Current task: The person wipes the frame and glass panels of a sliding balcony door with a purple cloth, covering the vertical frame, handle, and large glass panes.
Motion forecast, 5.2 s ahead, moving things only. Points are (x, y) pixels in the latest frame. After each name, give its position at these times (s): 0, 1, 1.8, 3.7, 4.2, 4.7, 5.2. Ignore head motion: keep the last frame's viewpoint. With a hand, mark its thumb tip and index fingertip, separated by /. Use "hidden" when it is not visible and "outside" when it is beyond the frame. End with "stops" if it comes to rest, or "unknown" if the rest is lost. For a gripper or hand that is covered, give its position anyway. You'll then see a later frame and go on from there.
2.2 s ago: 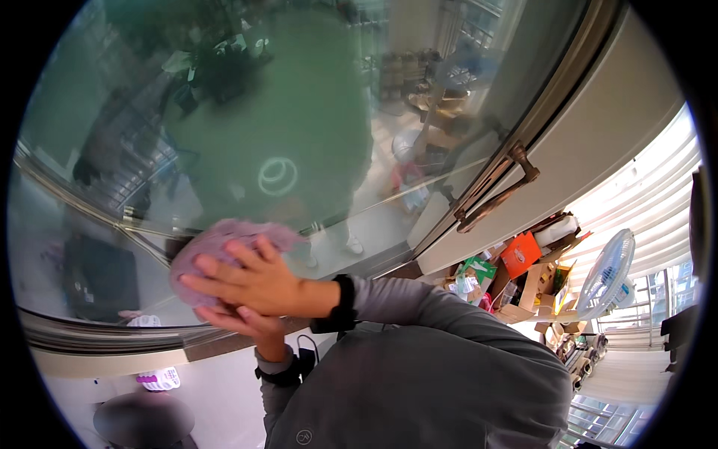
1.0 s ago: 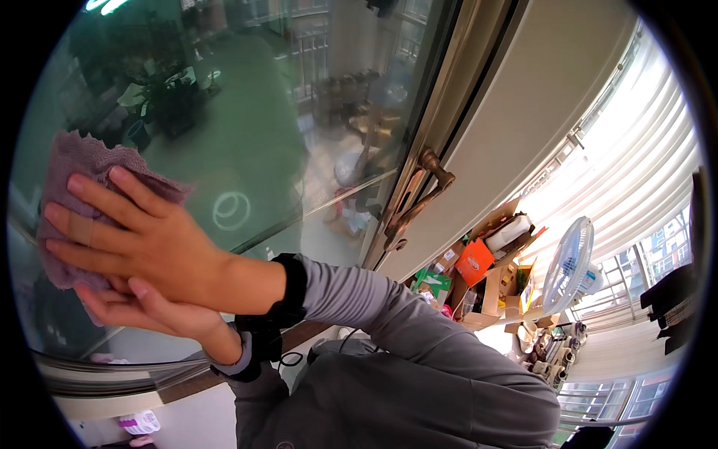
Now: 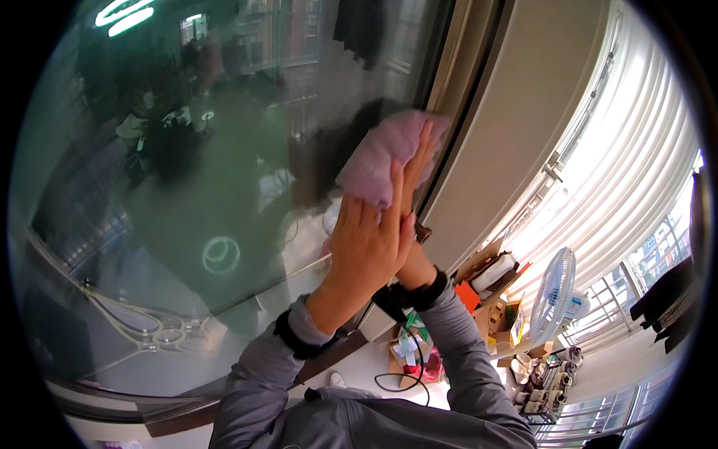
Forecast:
purple cloth: (387, 155) hidden (408, 47) hidden (113, 373) (119, 337) (64, 298)

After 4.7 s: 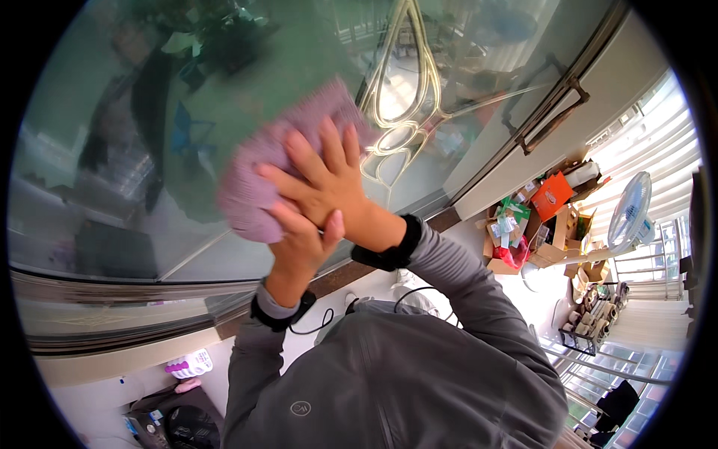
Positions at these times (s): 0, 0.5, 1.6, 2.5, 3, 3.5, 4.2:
purple cloth: (286, 157) (296, 15) (400, 157) (439, 181) (487, 155) (331, 225) (308, 234)
right hand: (274, 201)/(261, 166) (247, 94)/(233, 15) (371, 161)/(406, 141) unknown

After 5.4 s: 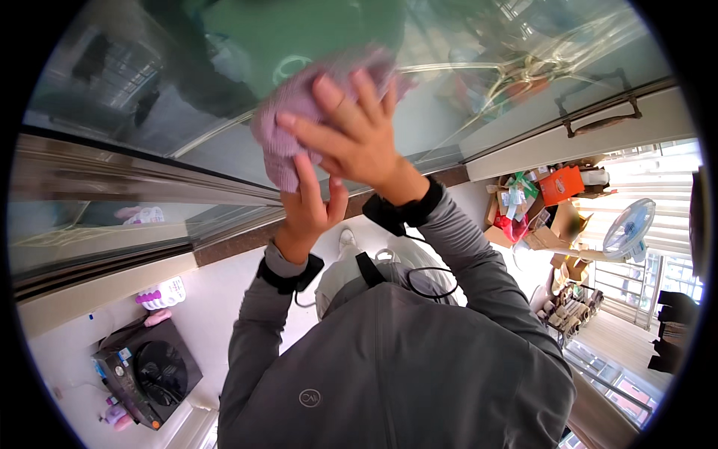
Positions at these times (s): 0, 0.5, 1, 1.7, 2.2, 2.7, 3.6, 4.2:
purple cloth: (314, 110) (408, 140) (438, 141) (479, 132) (553, 118) (384, 160) (373, 169) (201, 180)
left hand: (335, 180)/(298, 147) (396, 182)/(407, 150) (419, 172)/(444, 149) (466, 152)/(493, 139) (539, 139)/(557, 126) (400, 184)/(406, 168) (407, 183)/(400, 170) (224, 208)/(185, 189)
right hand: (302, 144)/(281, 126) (394, 157)/(405, 130) (427, 151)/(449, 130) (464, 131)/(486, 125) (538, 119)/(544, 110) (357, 181)/(356, 168) (384, 175)/(377, 165) (250, 203)/(232, 178)

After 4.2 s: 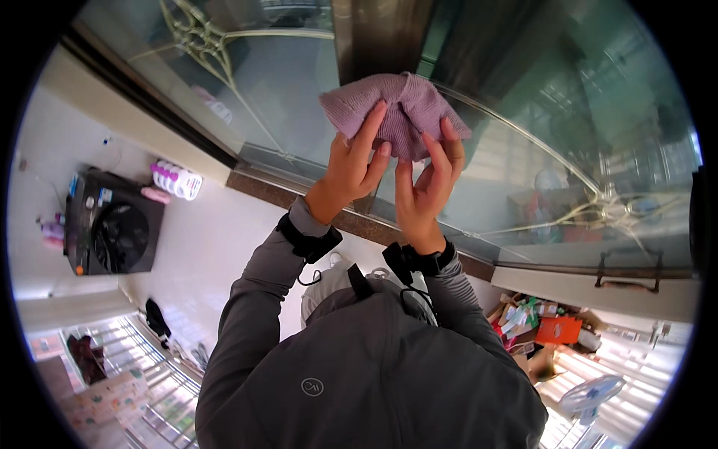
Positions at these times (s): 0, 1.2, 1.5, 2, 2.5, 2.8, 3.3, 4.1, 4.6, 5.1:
purple cloth: (395, 112) outside outside hidden (592, 223) (641, 213) (637, 229) (611, 322) (592, 370) (586, 373)
left hand: (387, 145)/(385, 106) (507, 57)/outside (568, 63)/outside unknown
right hand: (405, 159)/(424, 132) (499, 2)/outside unknown

